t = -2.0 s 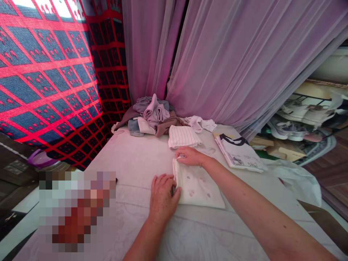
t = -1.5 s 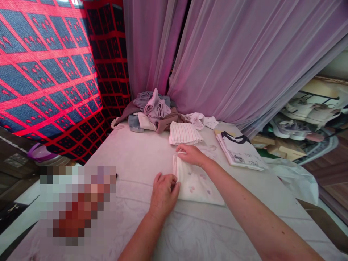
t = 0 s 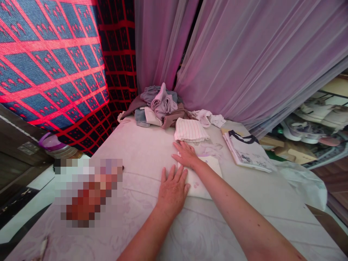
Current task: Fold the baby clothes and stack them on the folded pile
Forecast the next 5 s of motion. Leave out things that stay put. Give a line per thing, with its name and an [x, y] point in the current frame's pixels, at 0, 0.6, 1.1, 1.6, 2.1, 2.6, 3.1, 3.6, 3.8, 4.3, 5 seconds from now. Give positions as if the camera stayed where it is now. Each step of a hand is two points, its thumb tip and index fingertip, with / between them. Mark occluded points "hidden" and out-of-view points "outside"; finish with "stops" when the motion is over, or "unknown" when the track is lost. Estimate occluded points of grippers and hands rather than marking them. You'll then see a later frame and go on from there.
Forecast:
cream baby top with small print: [198, 181] [198, 181] [198, 181] [198, 181] [196, 175] [188, 174] [191, 176] [192, 176] [191, 177] stops
left hand: [187, 183]/[188, 171] [189, 187]/[187, 172] [195, 192]/[187, 172] [190, 188]/[189, 176] [195, 160]/[192, 152] [181, 160]/[177, 153] [198, 153]/[200, 153] [200, 153]/[202, 154] [196, 154]/[198, 155] [199, 155]/[197, 156] [200, 152]/[195, 149]
right hand: [172, 155]/[173, 143] [173, 145]/[173, 141] [205, 146]/[201, 146] [228, 169]/[223, 170] [217, 192]/[221, 195] [216, 183]/[217, 180] [217, 184]/[217, 179] [221, 184]/[217, 180] [220, 184]/[216, 180] [221, 183]/[216, 181] [220, 181]/[217, 182]

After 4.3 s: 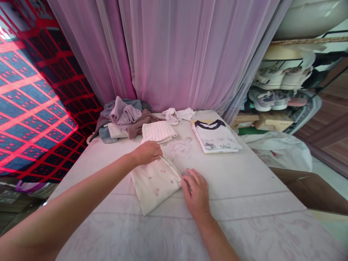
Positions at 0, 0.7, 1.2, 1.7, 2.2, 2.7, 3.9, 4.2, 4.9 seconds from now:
cream baby top with small print: [156, 181] [158, 182] [158, 179] [159, 178] [157, 178] [164, 177] [218, 135] [220, 136] [221, 136]
left hand: [161, 158]/[161, 159] [167, 153]/[165, 151] [149, 174]/[147, 161] [138, 177]/[136, 164] [146, 184]/[142, 187] [149, 181]/[151, 179] [208, 144]/[204, 134] [209, 143]/[204, 132] [184, 153]/[182, 146]
right hand: [184, 181]/[182, 179] [185, 178]/[185, 180] [172, 190]/[170, 174] [182, 177]/[181, 170] [177, 179]/[181, 182] [185, 180]/[184, 175] [238, 140]/[240, 140] [240, 142]/[242, 140] [203, 137]/[206, 130]

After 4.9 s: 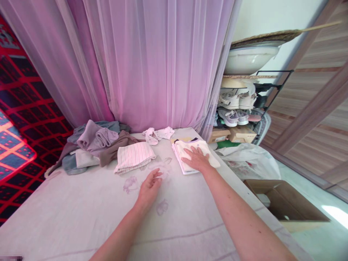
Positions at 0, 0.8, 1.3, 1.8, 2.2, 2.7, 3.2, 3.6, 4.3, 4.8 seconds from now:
pink striped baby garment: [134, 156] [134, 156] [134, 156] [131, 158] [124, 170] [99, 196] [89, 193] [92, 178] [59, 188] [59, 188]
white baby pants with pink print: [158, 135] [158, 135] [158, 135] [158, 135] [158, 135] [158, 135] [158, 135] [158, 135] [155, 135] [132, 139]
left hand: [162, 179]/[160, 170] [113, 212]/[115, 201] [102, 208]/[107, 199] [92, 207]/[97, 199] [97, 206]/[101, 198] [118, 219]/[119, 200] [113, 213]/[114, 198] [110, 209]/[111, 197] [113, 210]/[114, 199] [108, 208]/[111, 197]
right hand: [182, 157]/[185, 149] [174, 163]/[173, 156] [141, 166]/[140, 157] [139, 170]/[137, 168] [141, 187]/[141, 185] [129, 214]/[128, 213] [134, 189]/[132, 189] [140, 150]/[137, 152] [146, 145]/[148, 142] [139, 121]/[142, 117]

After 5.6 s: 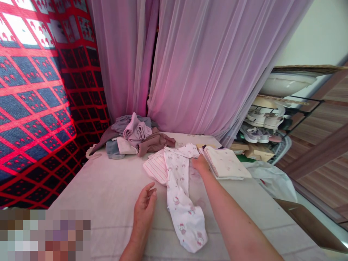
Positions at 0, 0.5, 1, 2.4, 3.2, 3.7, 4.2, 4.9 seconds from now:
white baby pants with pink print: [180, 191] [180, 189] [169, 189] [164, 190] [171, 231] [204, 230] [165, 193] [167, 189]
left hand: [156, 192]/[153, 184] [153, 190]/[151, 183] [140, 185]/[141, 180] [129, 186]/[131, 185] [131, 186]/[131, 185] [158, 214]/[159, 204] [123, 184]/[113, 171] [158, 238]/[165, 233]
right hand: [193, 159]/[196, 156] [183, 148]/[182, 149] [181, 175]/[174, 170] [187, 170]/[184, 170] outside/[195, 221] [265, 199]/[258, 192] [196, 160]/[190, 156] [215, 192]/[208, 189]

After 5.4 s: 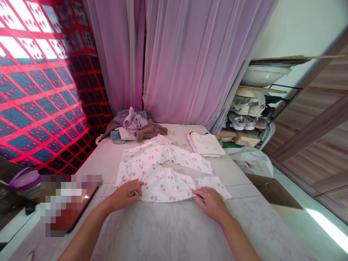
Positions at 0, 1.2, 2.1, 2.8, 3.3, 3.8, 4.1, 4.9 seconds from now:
cream baby top with small print: [207, 144] [207, 144] [206, 141] [207, 139] [208, 123] [203, 130] [200, 135] [202, 134]
white baby pants with pink print: [160, 173] [156, 174] [157, 174] [157, 174] [159, 175] [155, 177] [156, 177] [157, 171]
folded clothes stack with navy-collared shirt: [203, 152] [203, 152] [203, 146] [203, 145] [203, 130] [199, 137] [197, 140] [199, 141]
left hand: [138, 197]/[140, 198] [128, 157]/[123, 153] [127, 159]/[124, 153] [127, 159]/[124, 153] [127, 160]/[125, 154] [127, 160]/[125, 155] [128, 160]/[124, 155] [126, 154]/[123, 154]
right hand: [197, 195]/[194, 198] [209, 151]/[210, 153] [206, 146]/[209, 147] [205, 142]/[207, 144] [210, 126]/[210, 128] unknown

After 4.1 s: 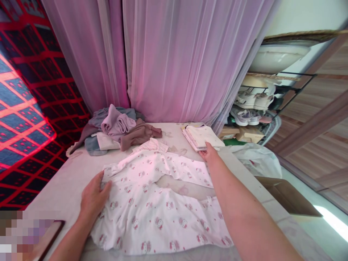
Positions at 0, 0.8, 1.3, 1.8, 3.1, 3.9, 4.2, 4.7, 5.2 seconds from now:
pink striped baby garment: [154, 146] [154, 146] [154, 146] [154, 146] [154, 146] [154, 152] [142, 143] [125, 130] [125, 130]
white baby pants with pink print: [151, 197] [150, 194] [151, 193] [153, 195] [150, 207] [153, 208] [153, 208] [153, 209] [147, 206]
left hand: [109, 180]/[105, 171] [106, 173]/[103, 171] [105, 163]/[102, 161] [98, 200]/[88, 189] [109, 181]/[107, 180] [144, 144]/[145, 144] unknown
right hand: [205, 142]/[204, 145] [215, 177]/[216, 174] [219, 163]/[224, 154] [234, 208]/[238, 211] [219, 164]/[220, 166] [227, 173]/[225, 174] [226, 173]/[224, 173] [221, 161]/[224, 158] [228, 152]/[230, 153]

